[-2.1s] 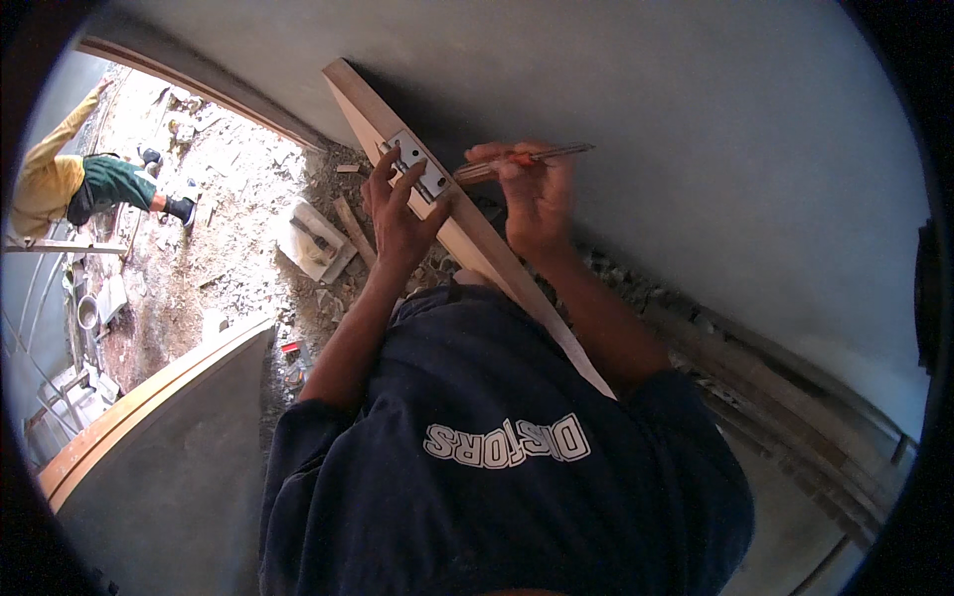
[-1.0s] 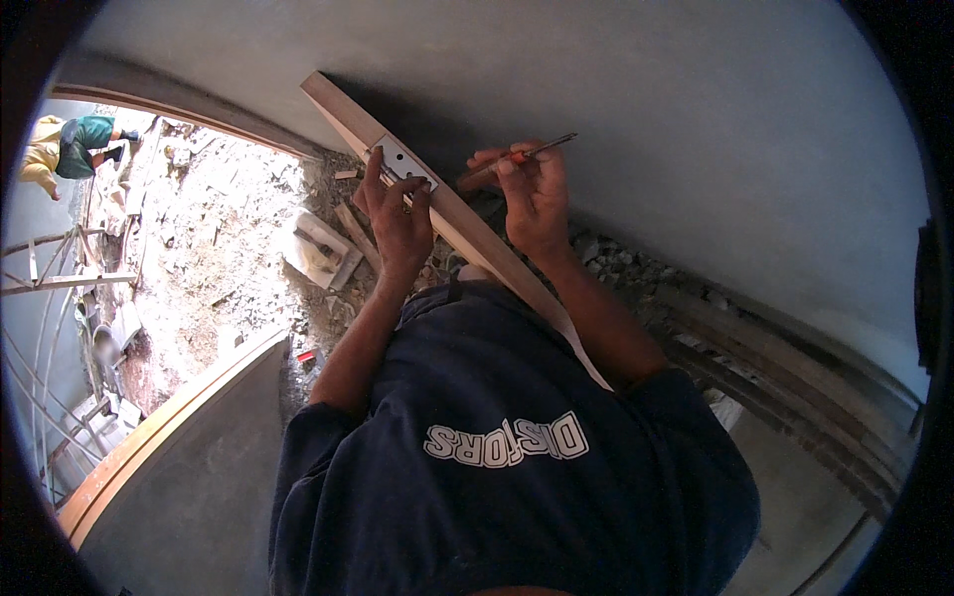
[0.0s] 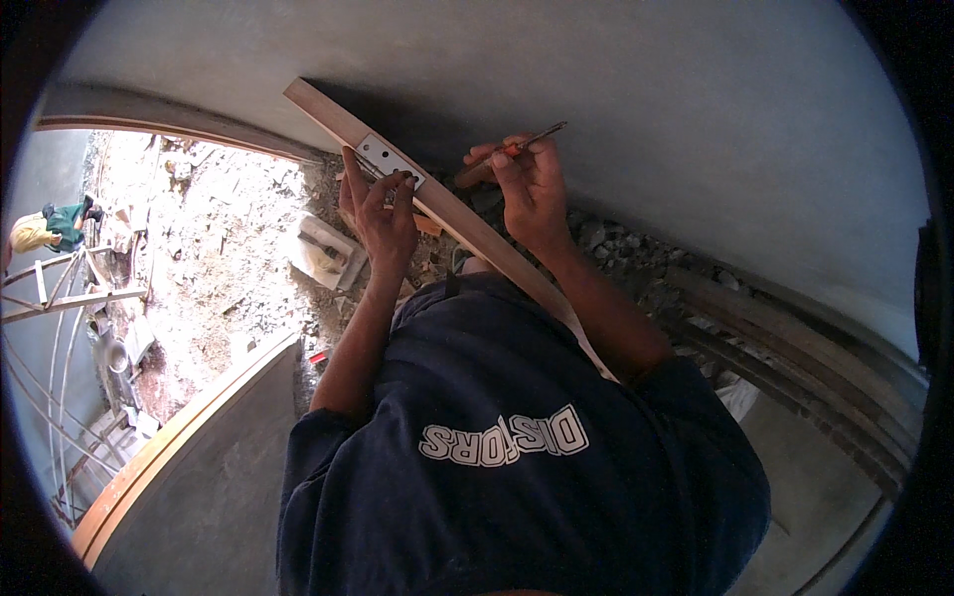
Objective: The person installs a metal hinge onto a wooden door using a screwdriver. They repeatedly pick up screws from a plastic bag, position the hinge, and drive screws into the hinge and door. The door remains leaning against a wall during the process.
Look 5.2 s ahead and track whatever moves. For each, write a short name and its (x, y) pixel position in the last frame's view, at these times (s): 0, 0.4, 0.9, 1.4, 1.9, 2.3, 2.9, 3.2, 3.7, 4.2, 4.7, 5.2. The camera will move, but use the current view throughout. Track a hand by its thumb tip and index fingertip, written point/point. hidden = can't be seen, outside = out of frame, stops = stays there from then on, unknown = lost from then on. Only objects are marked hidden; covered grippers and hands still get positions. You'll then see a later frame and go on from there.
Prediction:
screwdriver with orange collar: (510, 150) (511, 152) (497, 152) (453, 134) (463, 135) (462, 137) (460, 139) (451, 133) (418, 159) (406, 162) (486, 143) (526, 158)
right hand: (500, 158)/(501, 148) (500, 160)/(503, 149) (484, 162)/(487, 148) (443, 148)/(445, 130) (450, 148)/(453, 134) (451, 150)/(453, 134) (451, 151)/(452, 136) (440, 147)/(440, 128) (413, 172)/(413, 156) (410, 171)/(408, 153) (465, 152)/(467, 134) (513, 167)/(516, 156)

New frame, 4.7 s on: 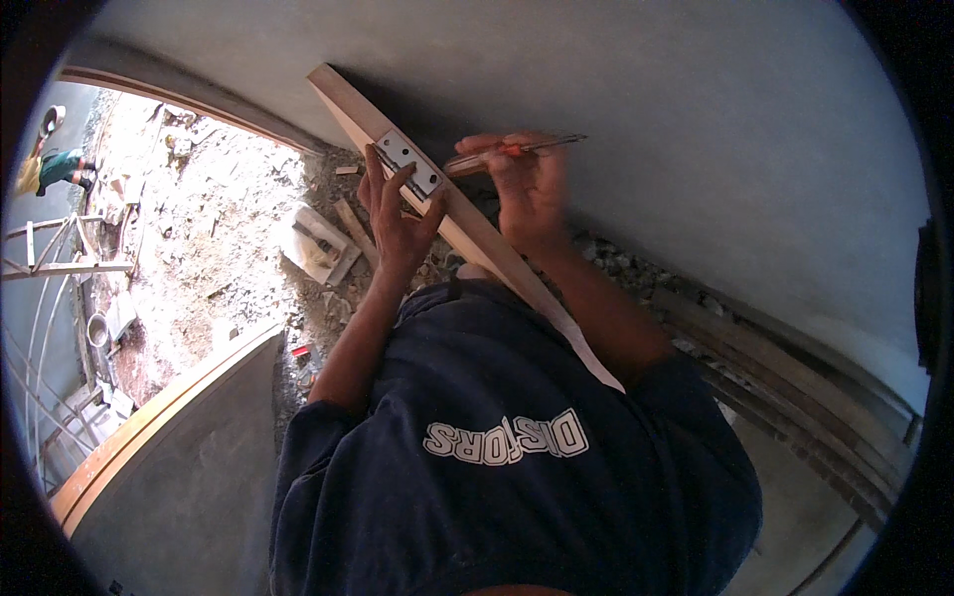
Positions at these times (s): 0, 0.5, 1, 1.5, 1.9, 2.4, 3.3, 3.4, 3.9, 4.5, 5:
screwdriver with orange collar: (513, 150) (544, 170) (549, 170) (508, 159) (468, 165) (502, 150) (478, 158) (471, 149) (455, 149) (454, 149) (435, 160)
left hand: (434, 192)/(412, 169) (395, 236)/(374, 213) unknown
right hand: (492, 158)/(495, 140) (531, 177)/(535, 166) (540, 175)/(536, 166) (491, 174)/(496, 156) (454, 175)/(455, 154) (487, 158)/(479, 138) (479, 175)/(472, 154) (476, 167)/(464, 145) (467, 151)/(466, 135) (468, 148)/(461, 135) (461, 154)/(462, 155)

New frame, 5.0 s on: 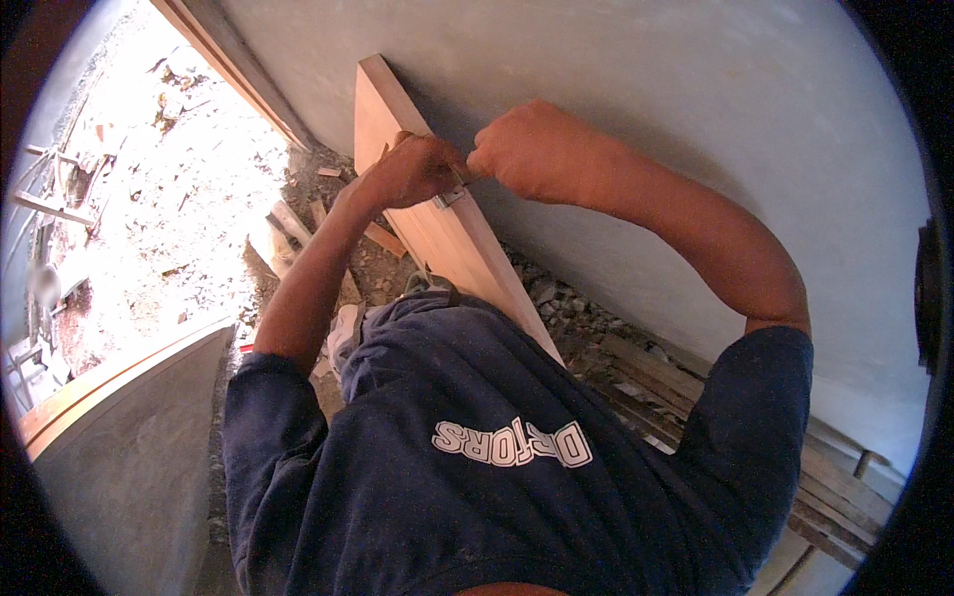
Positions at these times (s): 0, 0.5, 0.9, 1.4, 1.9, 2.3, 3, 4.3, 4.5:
screwdriver with orange collar: (474, 170) (488, 174) (457, 179) (461, 185) (493, 175) stops
left hand: (453, 183)/(462, 172) (461, 198)/(462, 187) (463, 196)/(461, 188) (467, 196)/(464, 185) (466, 194)/(465, 186) (473, 195)/(471, 187) stops
right hand: (501, 169)/(498, 171) (502, 169)/(509, 170) (486, 189)/(489, 183) (491, 180)/(494, 174) (502, 177)/(506, 163) (519, 175)/(520, 165) (513, 181)/(529, 168) (509, 174)/(511, 161) (519, 182)/(508, 168)

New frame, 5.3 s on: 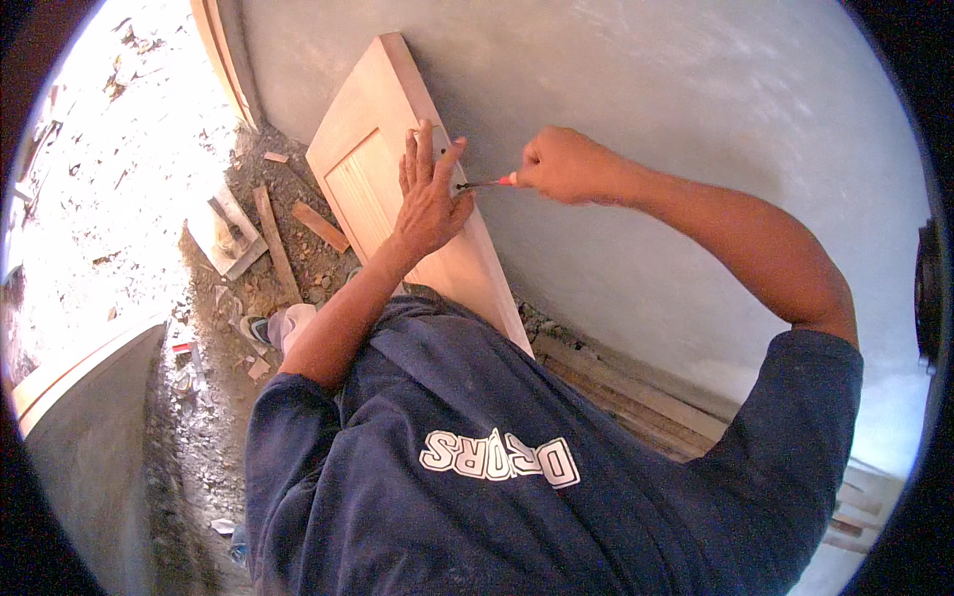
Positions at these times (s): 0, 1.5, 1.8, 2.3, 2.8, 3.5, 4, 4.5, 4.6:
screwdriver with orange collar: (513, 180) (507, 178) (512, 175) (514, 178) (510, 174) (522, 178) (533, 172) stops
left hand: (466, 195)/(459, 141) (429, 203)/(456, 158) (430, 201)/(455, 157) (430, 200)/(457, 156) (436, 205)/(462, 152) (549, 197)/(526, 147) (542, 187)/(541, 162) (547, 205)/(551, 175) (548, 187)/(554, 159)
right hand: (523, 190)/(534, 181) (525, 182)/(531, 172) (517, 181)/(541, 186) (523, 189)/(534, 182) (532, 182)/(529, 171) (547, 186)/(540, 176) (543, 181)/(541, 170) (535, 172)/(554, 184) (538, 169)/(554, 174)

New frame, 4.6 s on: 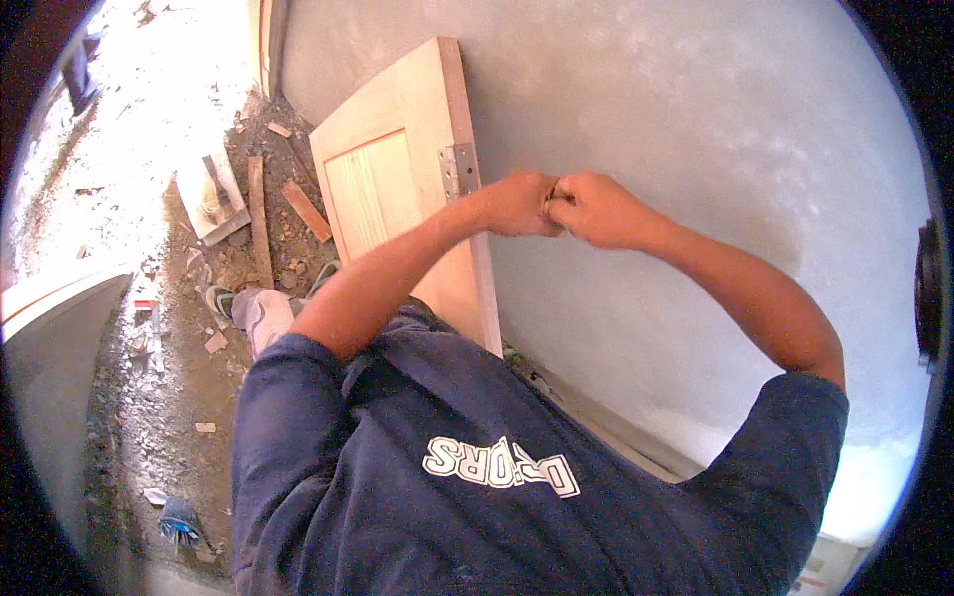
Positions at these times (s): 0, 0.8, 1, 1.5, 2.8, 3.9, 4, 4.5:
screwdriver with orange collar: (549, 204) (547, 211) (543, 219) (555, 201) (527, 207) (530, 211) (528, 211) (530, 204)
left hand: (559, 228)/(569, 203) (562, 234)/(570, 187) (565, 235)/(559, 174) (559, 226)/(572, 189) (457, 139)/(422, 117) (473, 142)/(428, 100) stops
right hand: (557, 211)/(570, 219) (562, 220)/(564, 213) (565, 231)/(563, 219) (560, 214)/(569, 207) (548, 220)/(538, 206) (542, 224)/(555, 215) (534, 224)/(557, 224) (541, 215)/(542, 203)

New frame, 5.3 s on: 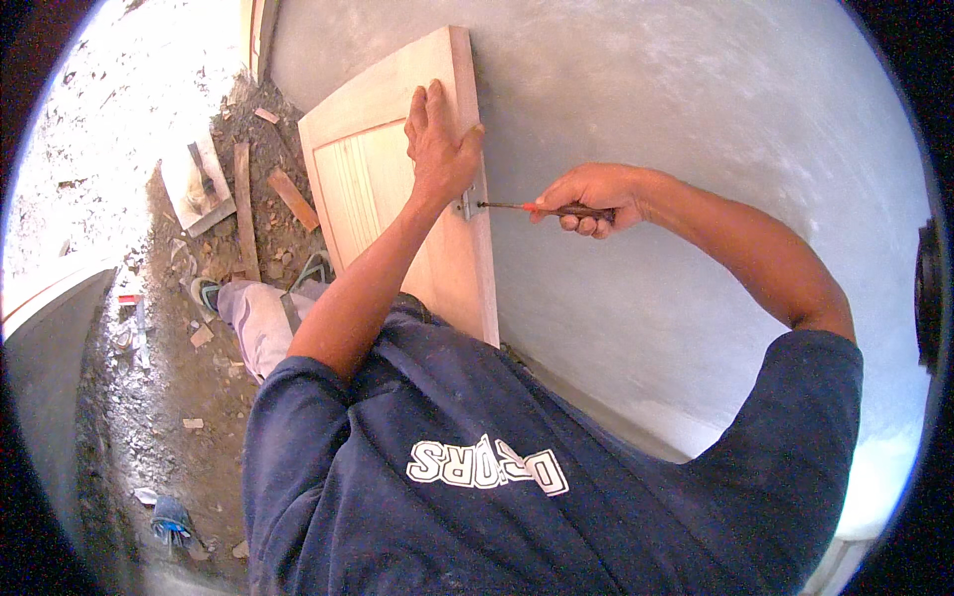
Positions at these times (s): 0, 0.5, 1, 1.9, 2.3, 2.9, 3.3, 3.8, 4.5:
screwdriver with orange collar: (540, 209) (535, 203) (542, 208) (538, 208) (535, 205) (530, 203) (527, 210) (542, 200) (553, 184)
right hand: (535, 205)/(544, 225) (553, 222)/(549, 209) (535, 205)/(553, 227) (552, 222)/(571, 230) (542, 222)/(550, 204) (548, 218)/(545, 202) (550, 222)/(557, 221) (536, 202)/(571, 232) (537, 195)/(553, 197)

